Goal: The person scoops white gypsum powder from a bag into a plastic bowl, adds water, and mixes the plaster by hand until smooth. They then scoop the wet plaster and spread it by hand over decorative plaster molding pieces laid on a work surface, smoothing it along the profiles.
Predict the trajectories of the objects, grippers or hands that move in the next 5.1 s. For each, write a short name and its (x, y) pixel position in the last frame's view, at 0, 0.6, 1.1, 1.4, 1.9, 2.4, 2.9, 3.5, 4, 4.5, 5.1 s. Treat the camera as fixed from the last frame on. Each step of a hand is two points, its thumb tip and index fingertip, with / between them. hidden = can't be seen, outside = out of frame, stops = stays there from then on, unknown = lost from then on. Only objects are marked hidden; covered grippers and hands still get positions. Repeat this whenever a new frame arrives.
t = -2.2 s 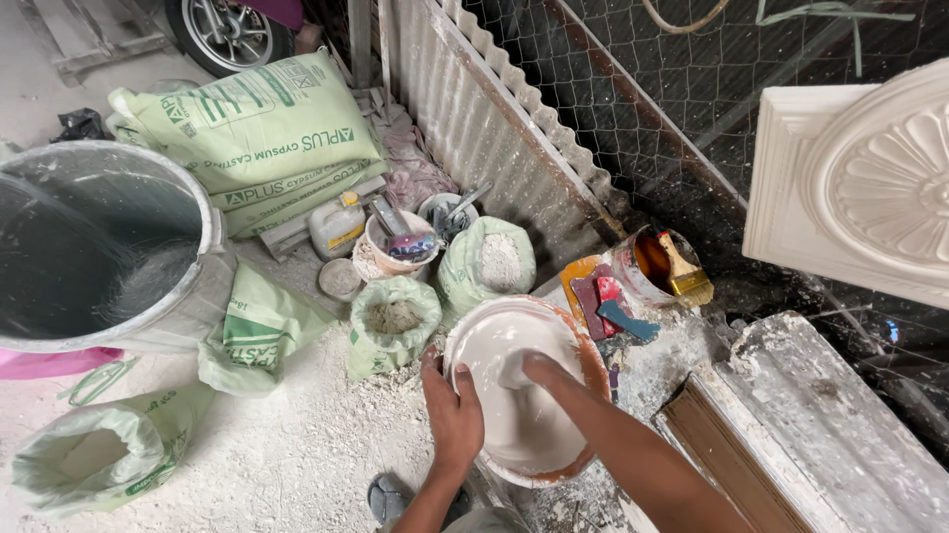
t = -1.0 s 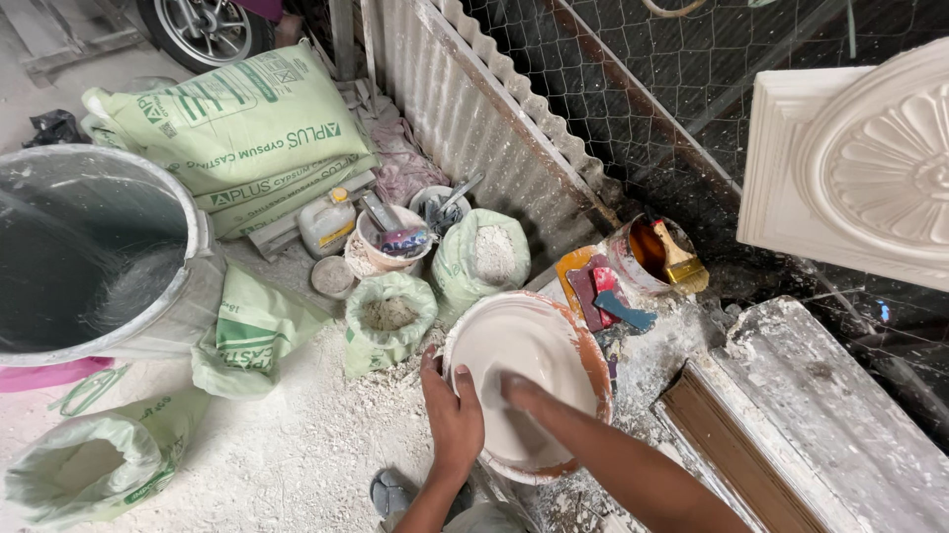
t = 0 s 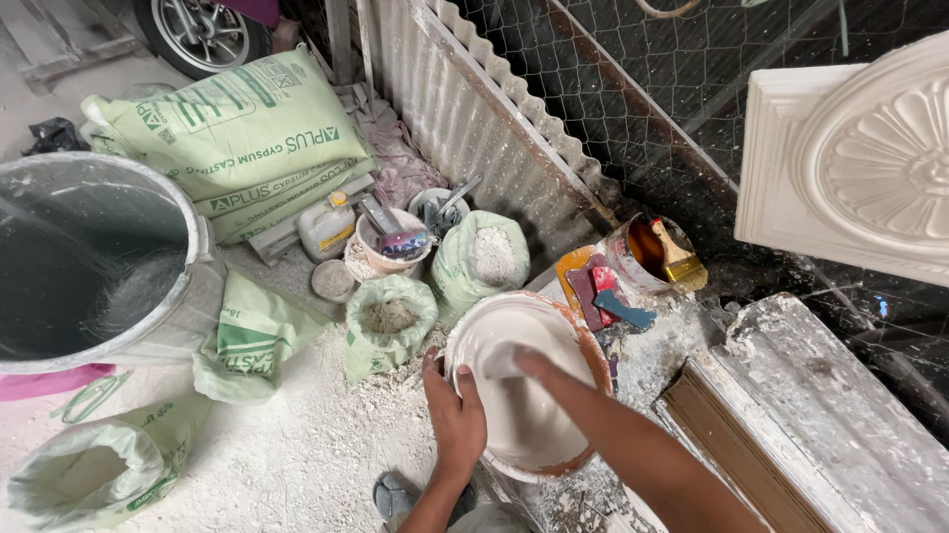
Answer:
orange plastic plaster mixing bucket: (528, 386) (532, 388) (532, 387) (528, 386) (523, 382) (511, 375) (498, 372) stops
small rectangular scoop with black handle: hidden hidden hidden hidden hidden hidden (557, 403) (591, 437) (524, 345) (475, 369) (513, 349)
left hand: (461, 369)/(432, 350) (463, 374)/(431, 356) (462, 372)/(427, 353) (461, 370)/(427, 350) (455, 366)/(421, 346) (443, 358)/(408, 340) (560, 443)/(540, 431) (576, 453)/(563, 443) (510, 359)/(495, 328) (474, 375)/(467, 346) (486, 359)/(482, 332)

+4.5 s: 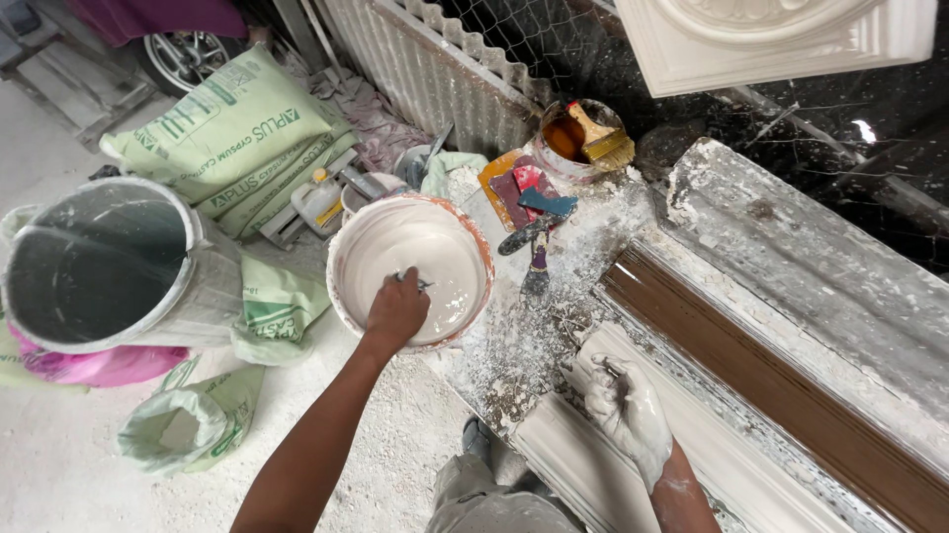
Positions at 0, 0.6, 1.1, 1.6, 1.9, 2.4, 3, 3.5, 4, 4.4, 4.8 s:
small rectangular scoop with black handle: (417, 287) (425, 256) (597, 254) (631, 272) (646, 281) (849, 416) outside outside outside outside outside
left hand: (420, 294)/(411, 270) (398, 268)/(403, 249) (561, 254)/(560, 244) (601, 264)/(602, 254) (619, 272)/(618, 255) (808, 389)/(815, 368) outside outside outside outside outside
right hand: (616, 361)/(602, 363) (654, 361)/(642, 361) (778, 425)/(769, 424) (840, 494)/(827, 487) (864, 518)/(852, 512) outside outside outside outside outside outside

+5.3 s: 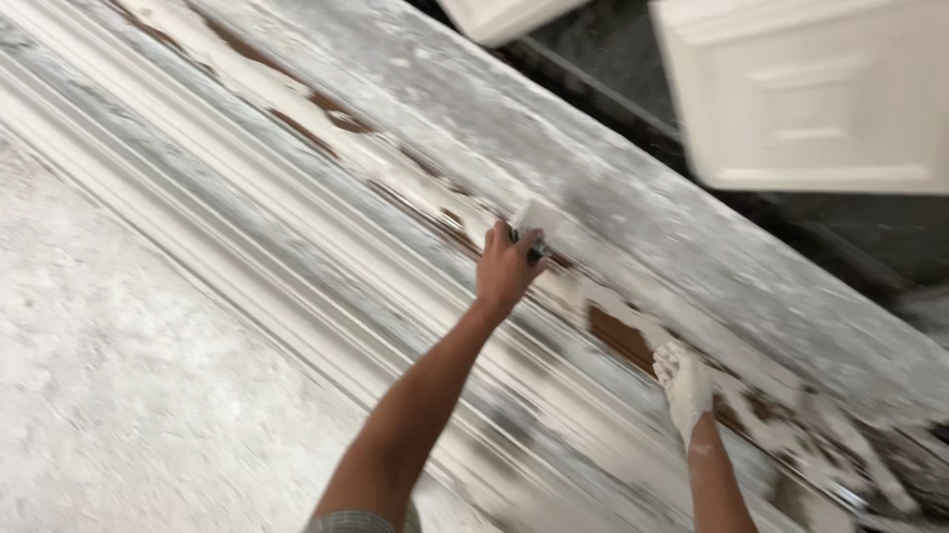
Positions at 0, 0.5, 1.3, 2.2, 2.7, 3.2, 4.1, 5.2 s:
small rectangular scoop with black handle: (531, 227) (294, 120) outside outside stops
left hand: (545, 262)/(539, 232) (306, 143)/(312, 160) outside outside outside (205, 50)/(166, 38) (484, 237)/(435, 214) (782, 460)/(734, 429)
right hand: (677, 349)/(666, 347) (439, 186)/(436, 192) (176, 15)/(182, 24) outside outside (237, 73)/(242, 67) (484, 230)/(473, 212) (820, 504)/(812, 472)

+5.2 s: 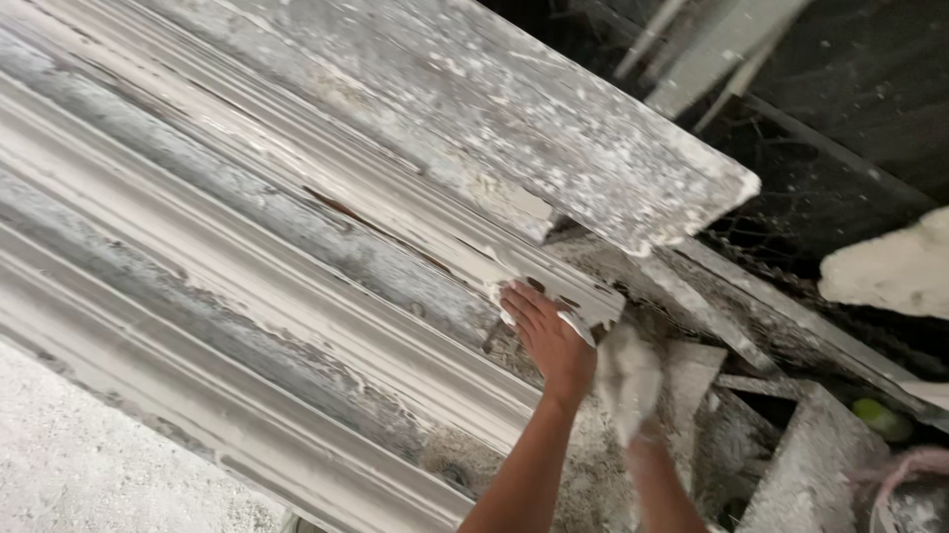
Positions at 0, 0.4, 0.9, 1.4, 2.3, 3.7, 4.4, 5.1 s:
left hand: (578, 320)/(518, 289) (701, 440)/(694, 390) (403, 260)/(432, 236) (159, 200)/(217, 189) outside outside outside outside
right hand: (585, 361)/(584, 325) (644, 390)/(645, 360) (570, 320)/(556, 279) (341, 196)/(332, 148) outside outside outside outside

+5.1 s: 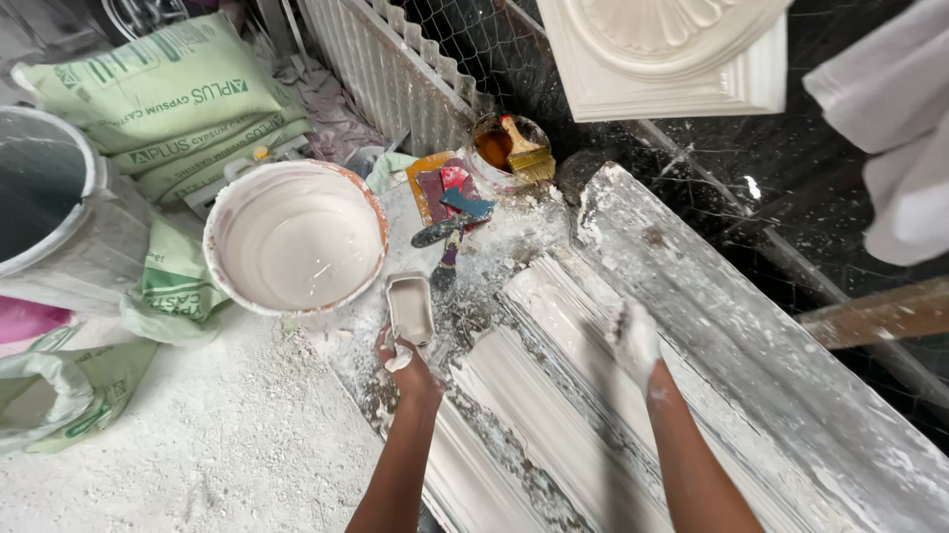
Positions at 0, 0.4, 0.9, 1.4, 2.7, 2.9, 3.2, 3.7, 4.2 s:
small rectangular scoop with black handle: (409, 309) (422, 290) (313, 241) (336, 270) (536, 274) (538, 275) (542, 280) (685, 405) outside
left hand: (393, 337)/(392, 327) (395, 310)/(393, 292) (322, 253)/(297, 218) (349, 279)/(332, 267) (499, 268)/(504, 264) (506, 266)/(510, 258) (517, 271)/(519, 259) (652, 381)/(651, 357) outside
right hand: (627, 302)/(613, 311) (674, 354)/(664, 355) (565, 314)/(558, 315) (510, 320)/(502, 323) (725, 511)/(713, 507) (728, 517)/(715, 515) (735, 531)/(725, 530) outside outside

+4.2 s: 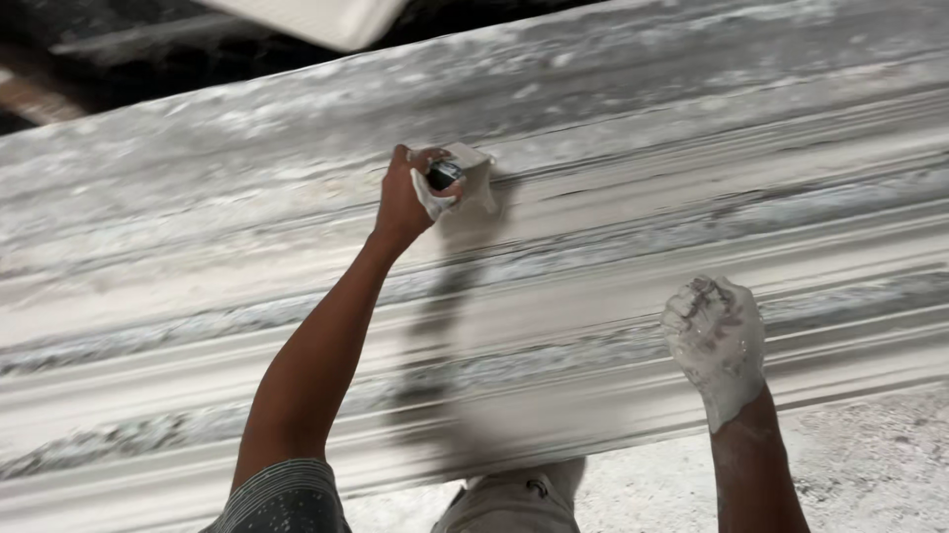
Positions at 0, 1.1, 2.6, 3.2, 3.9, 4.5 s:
small rectangular scoop with black handle: (463, 175) outside outside (636, 210) (219, 317) outside
left hand: (462, 188)/(446, 152) outside outside/(925, 96) (613, 224)/(589, 222) (247, 342)/(259, 332) outside
right hand: (715, 274)/(707, 288) outside outside (736, 122)/(731, 142) (373, 197)/(365, 218) (101, 263)/(110, 288)

